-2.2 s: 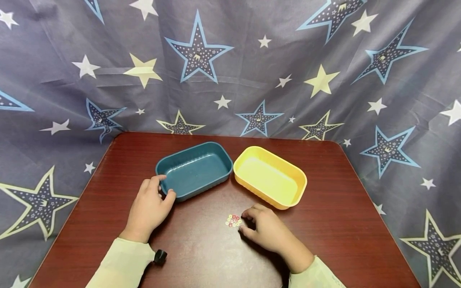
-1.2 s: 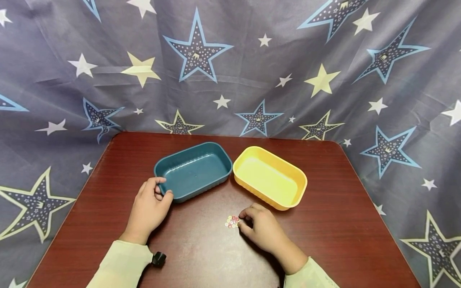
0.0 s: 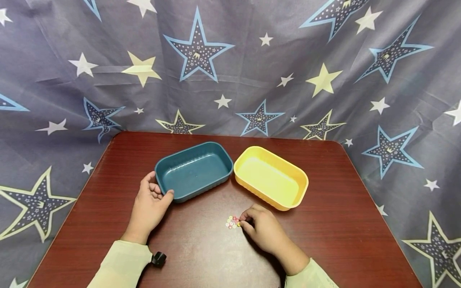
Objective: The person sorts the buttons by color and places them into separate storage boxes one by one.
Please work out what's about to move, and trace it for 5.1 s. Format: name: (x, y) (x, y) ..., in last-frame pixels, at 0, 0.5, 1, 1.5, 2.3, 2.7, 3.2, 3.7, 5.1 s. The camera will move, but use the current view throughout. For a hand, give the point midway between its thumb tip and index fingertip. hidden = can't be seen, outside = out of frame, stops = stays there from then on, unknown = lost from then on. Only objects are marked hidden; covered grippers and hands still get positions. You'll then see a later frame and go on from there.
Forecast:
small yellow button: (238, 223) (240, 224) (241, 223) (234, 221) (228, 198) (225, 182) (216, 168) (213, 158) (214, 172)
right hand: (236, 222) (239, 224) (241, 222) (234, 223) (226, 198) (222, 181) (212, 167) (209, 158) (220, 165)

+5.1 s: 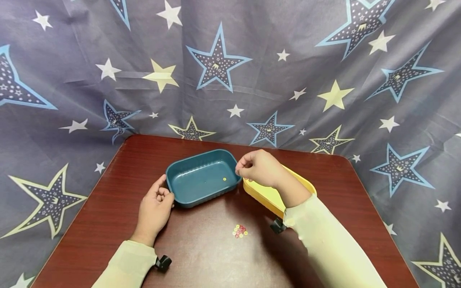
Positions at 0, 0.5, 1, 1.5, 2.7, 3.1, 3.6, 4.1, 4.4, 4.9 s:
right hand: (233, 172) (240, 192) (240, 211) (241, 224) (241, 229) (242, 230) (242, 230) (242, 228) (242, 227) (243, 224)

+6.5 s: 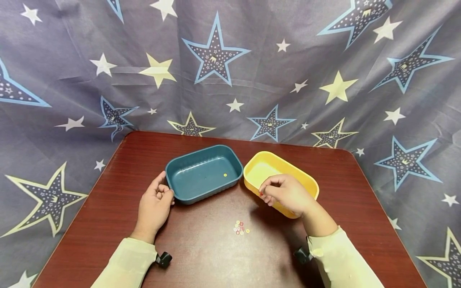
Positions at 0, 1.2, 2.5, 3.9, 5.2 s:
small red button: (261, 193) (268, 181) (271, 176) hidden hidden
right hand: (257, 191) (263, 178) (267, 174) (266, 172) (254, 201)

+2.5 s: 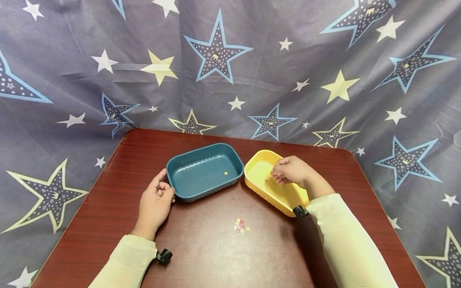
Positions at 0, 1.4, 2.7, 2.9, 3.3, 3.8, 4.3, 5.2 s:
right hand: (268, 173) (267, 171) (255, 199) (253, 206) (250, 213) (249, 218) (247, 222) (246, 228)

